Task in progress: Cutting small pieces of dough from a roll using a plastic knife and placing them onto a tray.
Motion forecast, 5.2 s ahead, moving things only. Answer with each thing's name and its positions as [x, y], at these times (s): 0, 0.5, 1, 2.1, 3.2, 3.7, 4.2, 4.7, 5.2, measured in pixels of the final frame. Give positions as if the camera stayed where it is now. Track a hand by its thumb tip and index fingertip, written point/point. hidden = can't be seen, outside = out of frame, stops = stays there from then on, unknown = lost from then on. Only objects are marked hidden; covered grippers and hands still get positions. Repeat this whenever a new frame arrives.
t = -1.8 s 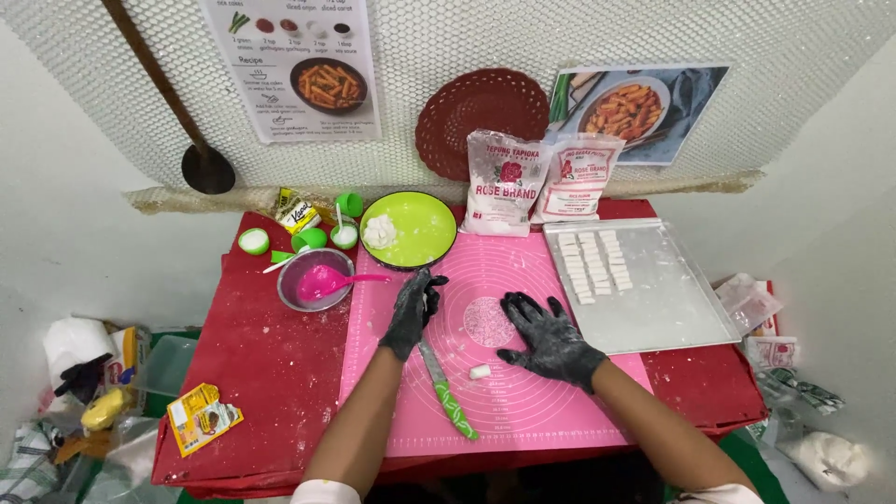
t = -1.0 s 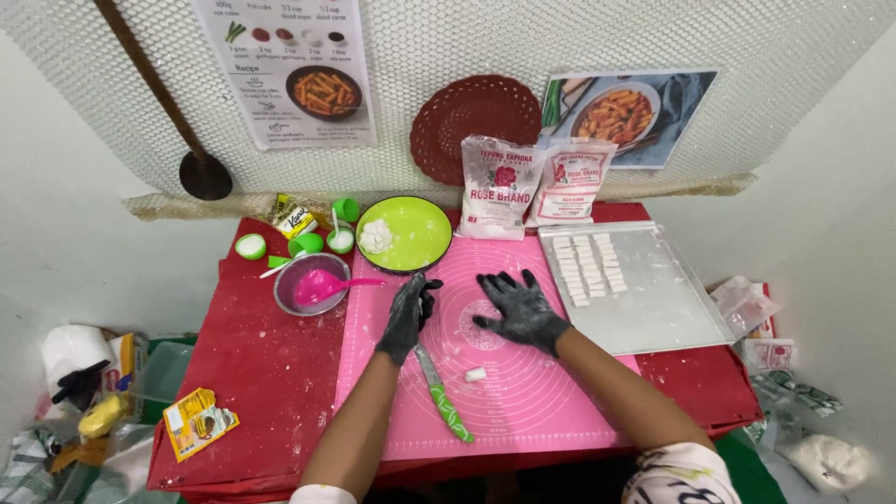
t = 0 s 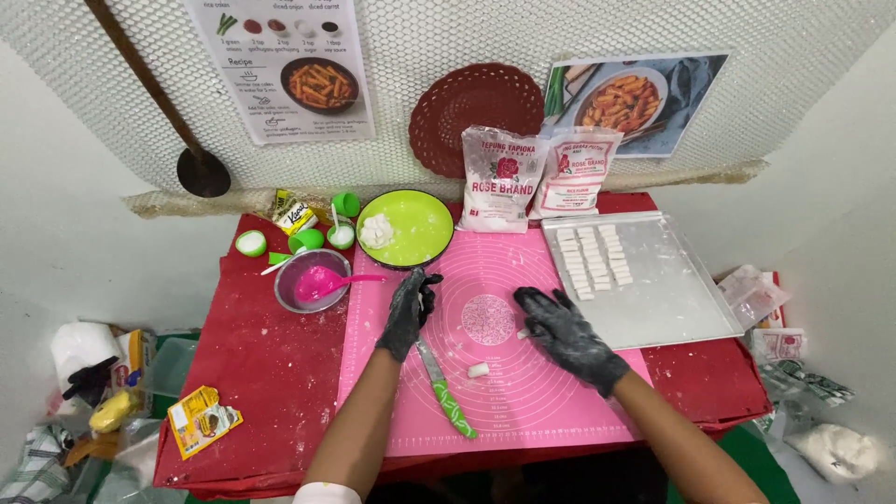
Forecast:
thin white dough roll: [525, 333] hidden hidden hidden hidden hidden [510, 300] hidden hidden
right hand: [522, 328]/[511, 297] [466, 286]/[463, 254] [469, 306]/[462, 272] [456, 262]/[457, 236] [464, 291]/[464, 256] [459, 289]/[462, 251] [447, 384]/[439, 352] [478, 262]/[478, 239] [471, 307]/[475, 268]

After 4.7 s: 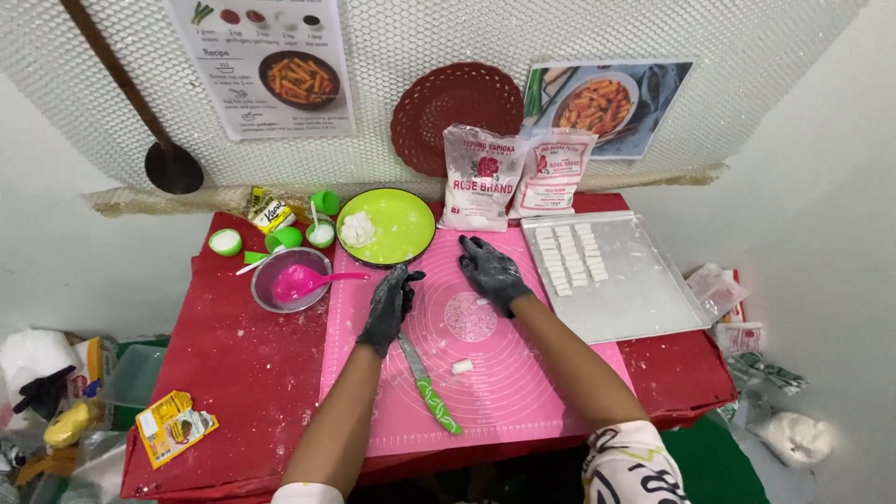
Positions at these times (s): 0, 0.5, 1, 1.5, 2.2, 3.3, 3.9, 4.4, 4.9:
thin white dough roll: hidden hidden hidden hidden [505, 316] [497, 312] [613, 285] [593, 278] [587, 282]
right hand: [461, 261]/[461, 237] [456, 304]/[458, 266] [444, 276]/[444, 240] [451, 300]/[450, 261] [515, 322]/[511, 298] [507, 308]/[505, 298] [616, 274]/[617, 265] [600, 272]/[599, 264] [594, 272]/[591, 264]

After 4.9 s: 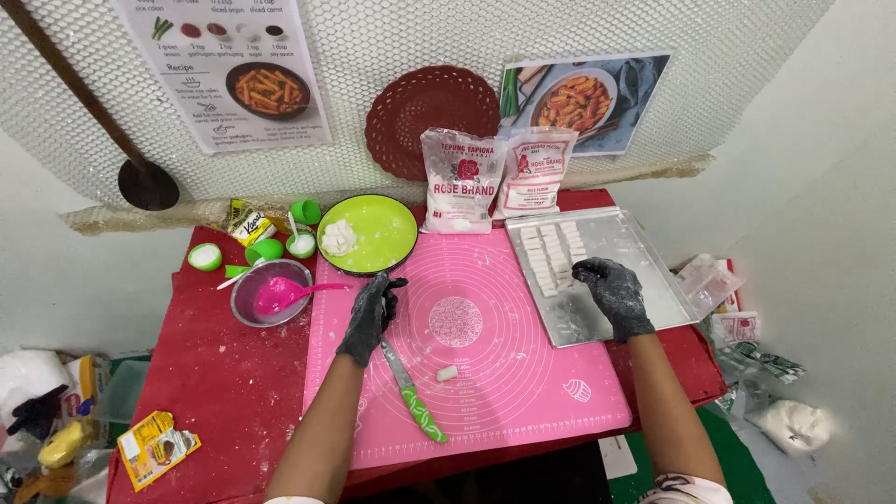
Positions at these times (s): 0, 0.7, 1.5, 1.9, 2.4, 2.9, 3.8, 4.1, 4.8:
knife with green handle: [409, 393] [409, 393] [409, 393] [409, 393] [408, 388] [413, 392] [599, 317] [598, 319] [592, 321]
right hand: [578, 273]/[575, 265] [593, 281]/[587, 275] [607, 284]/[597, 267] [555, 323]/[545, 302] [417, 413]/[417, 373] [422, 405]/[418, 379] [601, 326]/[605, 315] [596, 328]/[602, 317] [592, 333]/[597, 320]

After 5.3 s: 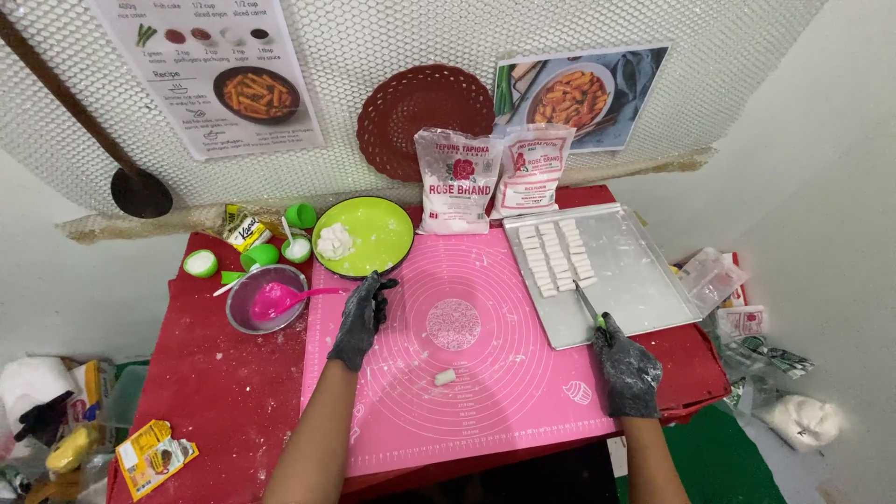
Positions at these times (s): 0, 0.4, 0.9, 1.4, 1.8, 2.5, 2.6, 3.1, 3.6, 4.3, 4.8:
knife with green handle: [598, 321] [599, 317] [602, 318] [597, 317] [621, 312] [600, 320] [602, 321] [604, 320] [604, 320] [619, 316] [619, 315]
right hand: [599, 332]/[605, 317] [600, 328]/[606, 315] [601, 329]/[607, 314] [599, 329]/[602, 309] [620, 323]/[626, 310] [598, 331]/[606, 318] [600, 331]/[607, 318] [602, 329]/[609, 315] [602, 329]/[609, 318] [614, 328]/[627, 311] [618, 327]/[624, 313]

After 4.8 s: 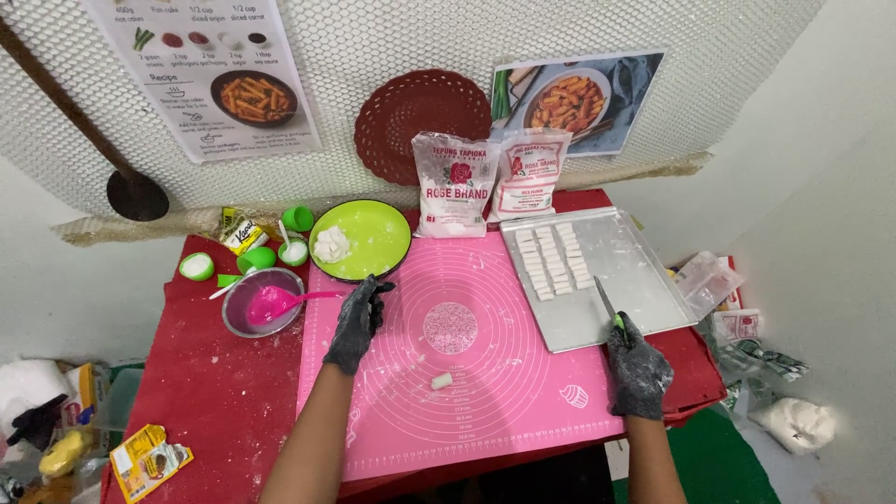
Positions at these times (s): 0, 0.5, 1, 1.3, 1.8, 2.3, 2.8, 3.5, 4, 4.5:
knife with green handle: [616, 319] [615, 320] [616, 321] [588, 331] [500, 377] [514, 362] [502, 337] [473, 369] stops
short white dough piece: hidden hidden hidden hidden hidden hidden [370, 305] [400, 309] [412, 319] [417, 316]
left hand: [372, 277]/[392, 285] [373, 278]/[393, 285] [373, 278]/[393, 285] [369, 277]/[393, 284] [370, 276]/[396, 285] [370, 276]/[395, 286] [358, 275]/[379, 269] [381, 274]/[415, 272] [392, 277]/[425, 275] [441, 317]/[431, 305]
right hand: [615, 332]/[621, 317] [612, 329]/[619, 319] [614, 331]/[622, 318] [593, 347]/[604, 322] [521, 382]/[519, 369] [533, 364]/[535, 357] [525, 355]/[525, 325] [466, 341]/[460, 322] [485, 302]/[482, 304] [487, 313]/[474, 313]

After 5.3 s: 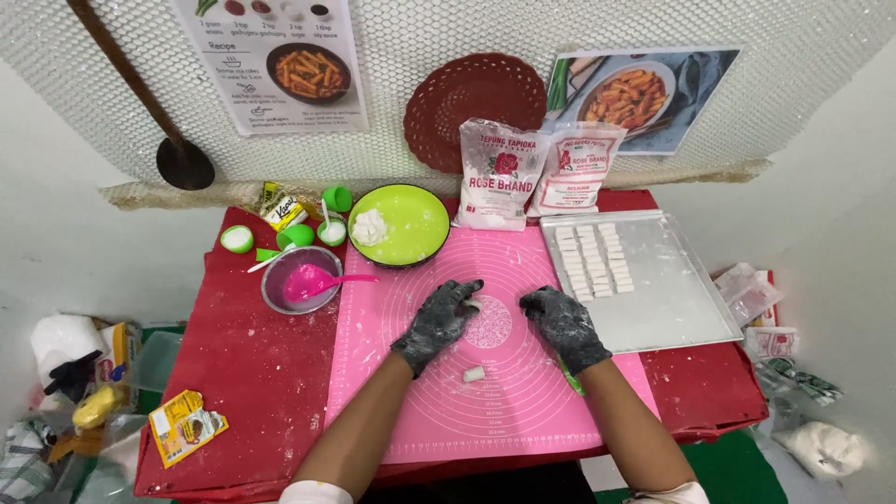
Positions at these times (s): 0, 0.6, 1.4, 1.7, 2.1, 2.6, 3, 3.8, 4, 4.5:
short white dough piece: [472, 304] [465, 335] [465, 335] [465, 335] [465, 335] [465, 335] [465, 335] [472, 339] [477, 334] hidden
left hand: [481, 307]/[482, 284] [430, 262]/[444, 260] [406, 257]/[424, 256] [405, 259]/[427, 258] [405, 259]/[423, 260] [406, 260]/[427, 259] [412, 263]/[430, 261] [443, 277]/[450, 282] stops
right hand: [529, 305]/[517, 297] [488, 293]/[484, 273] [431, 289]/[448, 252] [449, 318]/[459, 280] [426, 267]/[449, 232] [432, 296]/[444, 256] [510, 282]/[508, 246] [488, 328]/[464, 327] [484, 323]/[465, 319] [528, 309]/[513, 297]

